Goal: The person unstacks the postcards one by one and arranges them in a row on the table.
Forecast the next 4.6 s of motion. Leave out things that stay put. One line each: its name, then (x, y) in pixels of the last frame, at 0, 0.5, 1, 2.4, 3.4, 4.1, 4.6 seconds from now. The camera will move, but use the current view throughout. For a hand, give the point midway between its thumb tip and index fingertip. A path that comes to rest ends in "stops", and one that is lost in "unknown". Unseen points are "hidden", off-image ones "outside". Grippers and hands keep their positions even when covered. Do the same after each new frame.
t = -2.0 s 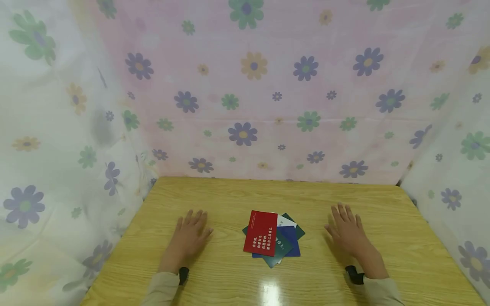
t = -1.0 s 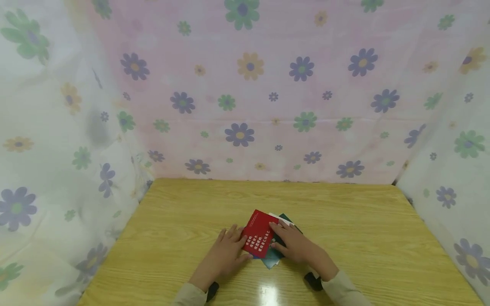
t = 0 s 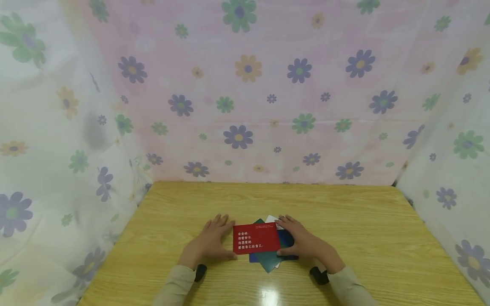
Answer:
red postcard: (256, 239) (256, 238) (256, 237) (275, 210) (277, 198) stops
left hand: (231, 238) (232, 239) (232, 236) (253, 207) (256, 198) (255, 197) (256, 202)
right hand: (271, 236) (270, 235) (272, 235) (290, 210) (289, 199) (290, 198) (288, 202)

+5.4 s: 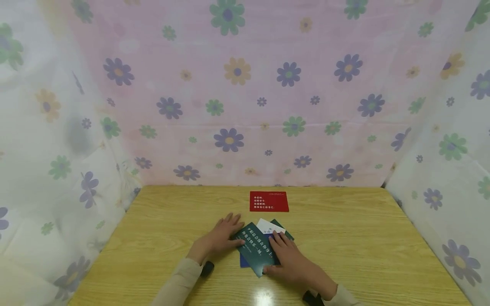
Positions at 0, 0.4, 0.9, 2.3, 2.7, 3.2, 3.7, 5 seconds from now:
dark green postcard: (256, 248) (255, 250) (252, 257) (252, 263) (251, 263) (250, 257) (250, 252) (237, 227)
left hand: (240, 231) (237, 241) (230, 258) (229, 257) (228, 257) (225, 255) (224, 249) (212, 226)
right hand: (260, 253) (262, 257) (269, 256) (267, 269) (266, 267) (267, 261) (266, 256) (252, 228)

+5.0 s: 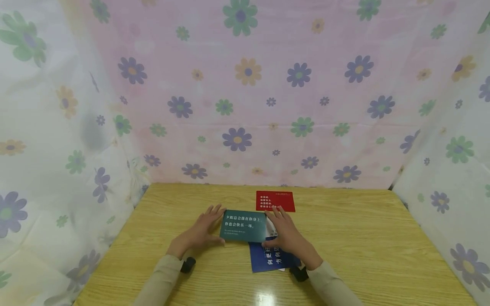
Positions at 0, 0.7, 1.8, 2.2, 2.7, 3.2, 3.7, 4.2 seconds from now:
dark green postcard: (243, 226) (237, 211) (237, 199) stops
left hand: (219, 224) (215, 210) (217, 198) (217, 198) (218, 198) (221, 205) (235, 219) (245, 238)
right hand: (259, 227) (251, 212) (249, 200) (249, 199) (249, 199) (253, 199) (261, 211) (273, 233)

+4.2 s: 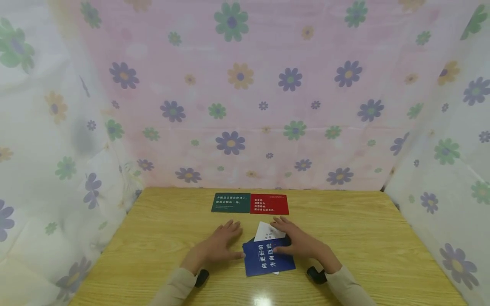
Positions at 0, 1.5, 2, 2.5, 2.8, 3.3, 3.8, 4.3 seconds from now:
blue postcard: (269, 257) (271, 260) (270, 262) (269, 261) (270, 261) (271, 261) (274, 255) (280, 251)
left hand: (239, 241) (244, 261) (243, 261) (242, 260) (243, 260) (244, 259) (247, 253) (254, 248)
right hand: (267, 236) (288, 259) (287, 262) (286, 263) (286, 263) (287, 262) (291, 257) (297, 254)

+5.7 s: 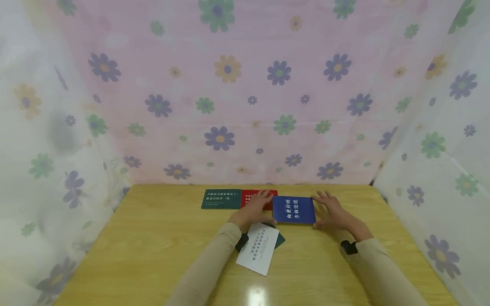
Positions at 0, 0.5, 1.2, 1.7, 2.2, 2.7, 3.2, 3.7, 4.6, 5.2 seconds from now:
blue postcard: (294, 210) (296, 203) stops
white postcard: (258, 248) (258, 248) (258, 248) (258, 248) (258, 248) (253, 252) (247, 260) (233, 267) (229, 266) (226, 267)
left hand: (270, 209) (274, 202) (276, 200) (273, 202) (262, 224) (253, 252) (245, 264) (234, 262) (217, 256) (218, 256)
right hand: (307, 211) (308, 203) (308, 201) (309, 201) (285, 226) (267, 246) (263, 262) (253, 285) (258, 253) (260, 255)

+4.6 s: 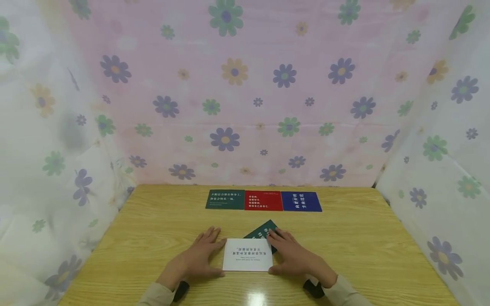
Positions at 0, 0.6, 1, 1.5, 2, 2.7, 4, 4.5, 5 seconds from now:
white postcard: (248, 254) (249, 255) (248, 256) (248, 255) (245, 250) (235, 244) (203, 219) (193, 208) (190, 202)
left hand: (222, 255) (222, 255) (223, 255) (222, 255) (219, 249) (209, 243) (179, 220) (170, 211) (167, 203)
right hand: (262, 253) (265, 255) (264, 256) (264, 255) (262, 251) (252, 245) (216, 219) (206, 205) (202, 200)

